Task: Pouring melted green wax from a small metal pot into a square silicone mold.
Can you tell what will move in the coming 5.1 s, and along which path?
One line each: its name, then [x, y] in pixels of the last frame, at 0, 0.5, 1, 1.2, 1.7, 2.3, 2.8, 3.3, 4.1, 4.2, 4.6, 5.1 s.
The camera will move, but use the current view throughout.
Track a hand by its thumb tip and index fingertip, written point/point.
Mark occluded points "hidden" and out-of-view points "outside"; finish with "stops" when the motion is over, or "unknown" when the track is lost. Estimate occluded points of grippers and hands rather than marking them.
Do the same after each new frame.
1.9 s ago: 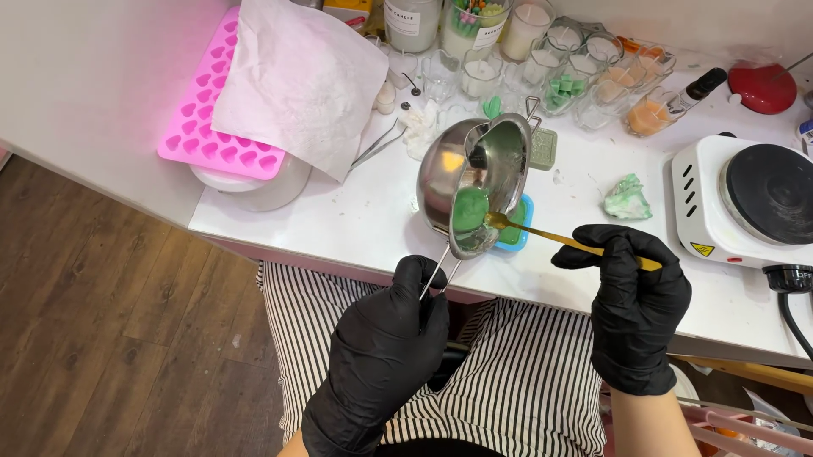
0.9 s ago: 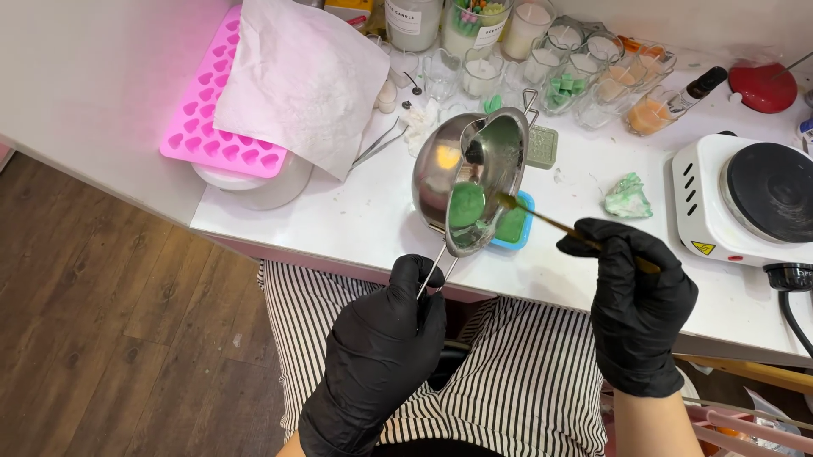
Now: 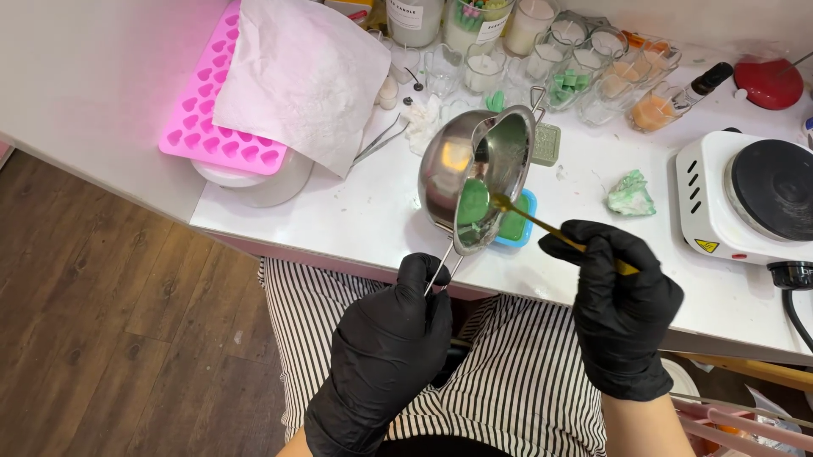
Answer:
small steel melting pot: [476, 173] [470, 172] [464, 173] [470, 176] [485, 180] [482, 183] [482, 187] [492, 191] stops
long gold spoon: [564, 236] [580, 243] [588, 236] [578, 243] [578, 260] [527, 271] [555, 252] [561, 248] [556, 261] [555, 253] [556, 262] [550, 260]
left hand: [442, 297]/[438, 273] [445, 300]/[436, 275] [441, 302]/[429, 272] [444, 304]/[433, 276] [444, 310]/[433, 284] [436, 315]/[423, 286] [432, 314]/[423, 287] [434, 321]/[427, 289] stops
right hand: [591, 248]/[589, 234] [638, 248]/[621, 240] [640, 247]/[625, 235] [622, 248]/[609, 235] [606, 283]/[604, 261] [544, 289]/[536, 269] [592, 259]/[574, 244] [600, 247]/[586, 233] [601, 258]/[583, 247] [597, 254]/[581, 242] [599, 261]/[578, 251] [592, 269]/[571, 255]

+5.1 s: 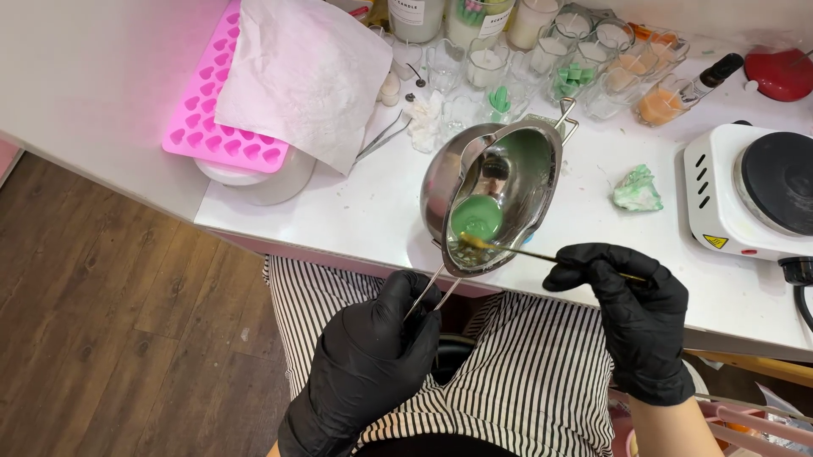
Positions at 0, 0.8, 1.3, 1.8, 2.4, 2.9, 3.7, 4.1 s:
small steel melting pot: [492, 192] [492, 193] [486, 192] [483, 185] [459, 163] [477, 174] [459, 162] [460, 160]
long gold spoon: [553, 259] [557, 248] [564, 230] [556, 224] [584, 230] [551, 197] [584, 215] [589, 230]
left hand: [435, 322]/[427, 291] [434, 323]/[427, 287] [435, 322]/[419, 270] [436, 316]/[419, 267] [427, 293]/[419, 260] [437, 299]/[429, 265] [424, 284]/[419, 254] [424, 284]/[418, 253]
right hand: [595, 267]/[574, 253] [596, 256]/[579, 244] [602, 237]/[586, 221] [606, 225]/[580, 215] [621, 241]/[611, 222] [591, 210]/[580, 192] [628, 216]/[608, 208] [627, 241]/[619, 222]

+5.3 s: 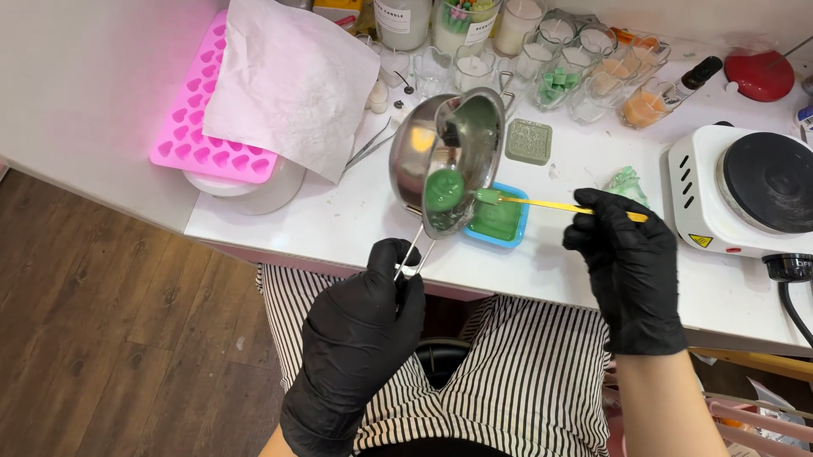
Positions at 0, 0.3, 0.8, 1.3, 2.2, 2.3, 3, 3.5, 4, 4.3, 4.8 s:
small steel melting pot: [447, 157] [435, 152] [446, 160] [453, 164] [438, 157] [442, 159] [460, 168] [443, 154] [454, 160] [466, 166] [448, 159]
long gold spoon: [561, 206] [584, 224] [554, 194] [520, 203] [582, 214] [579, 208] [526, 203] [578, 213] [560, 197] [535, 201] [562, 206]
left hand: [417, 281]/[408, 251] [408, 279]/[400, 252] [414, 283]/[407, 253] [417, 286]/[415, 258] [410, 280]/[402, 250] [412, 284]/[405, 252] [423, 289]/[420, 262] [412, 281]/[406, 251] [420, 284]/[415, 254] [427, 290]/[424, 261] [416, 282]/[410, 255]
right hand: [607, 206]/[588, 196] [616, 230]/[609, 213] [596, 197]/[583, 185] [559, 199]/[540, 191] [627, 213]/[608, 205] [628, 206]/[608, 200] [571, 202]/[551, 194] [619, 220]/[611, 204] [606, 205]/[594, 190] [575, 205]/[562, 192] [611, 207]/[589, 197]

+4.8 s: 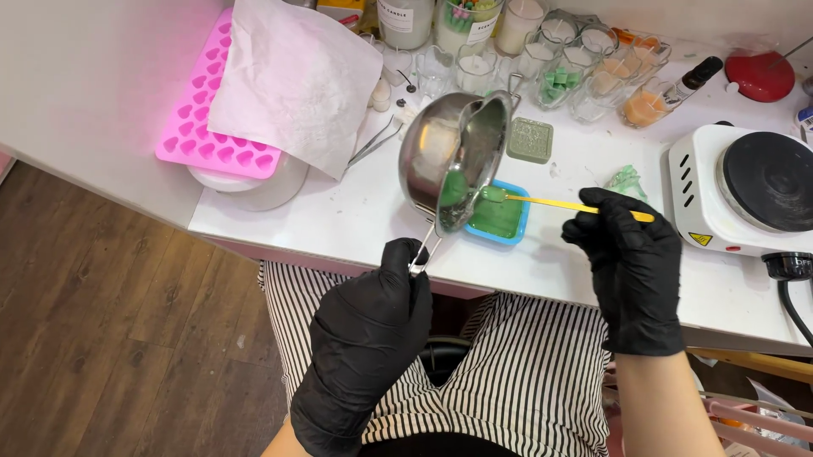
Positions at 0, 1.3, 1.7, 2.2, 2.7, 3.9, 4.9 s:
small steel melting pot: [455, 157] [466, 164] [449, 150] [467, 159] [471, 166] [462, 159] [453, 149]
long gold spoon: [568, 206] [551, 203] [585, 220] [557, 189] [536, 203] [550, 187] [590, 215]
right hand: [617, 207]/[595, 197] [601, 204]/[580, 195] [621, 231]/[617, 213] [598, 196]/[587, 181] [580, 200]/[560, 192] [589, 199]/[582, 181] [628, 227]/[624, 208]

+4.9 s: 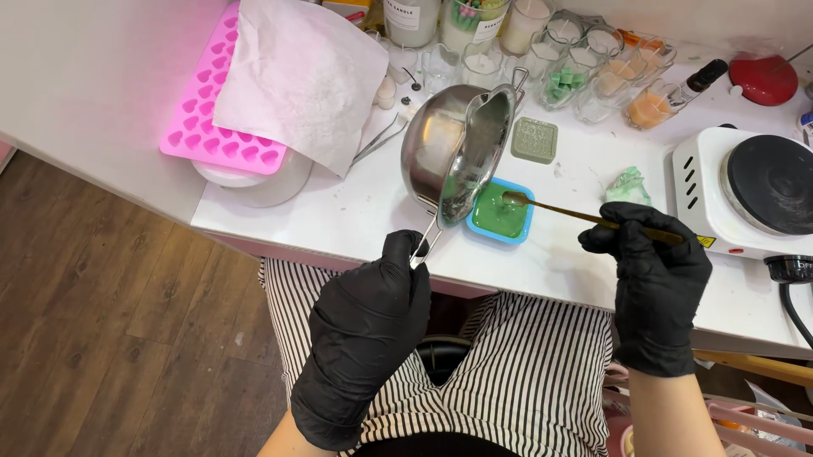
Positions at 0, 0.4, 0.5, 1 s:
small steel melting pot: [457, 150] [464, 154] [469, 155] [479, 166]
long gold spoon: [592, 218] [598, 223] [593, 219] [560, 193]
left hand: [420, 271]/[415, 243] [425, 275]/[420, 250] [428, 276]/[423, 252] [432, 285]/[433, 262]
right hand: [630, 230]/[627, 212] [641, 231]/[631, 216] [638, 224]/[623, 211] [595, 203]/[587, 186]

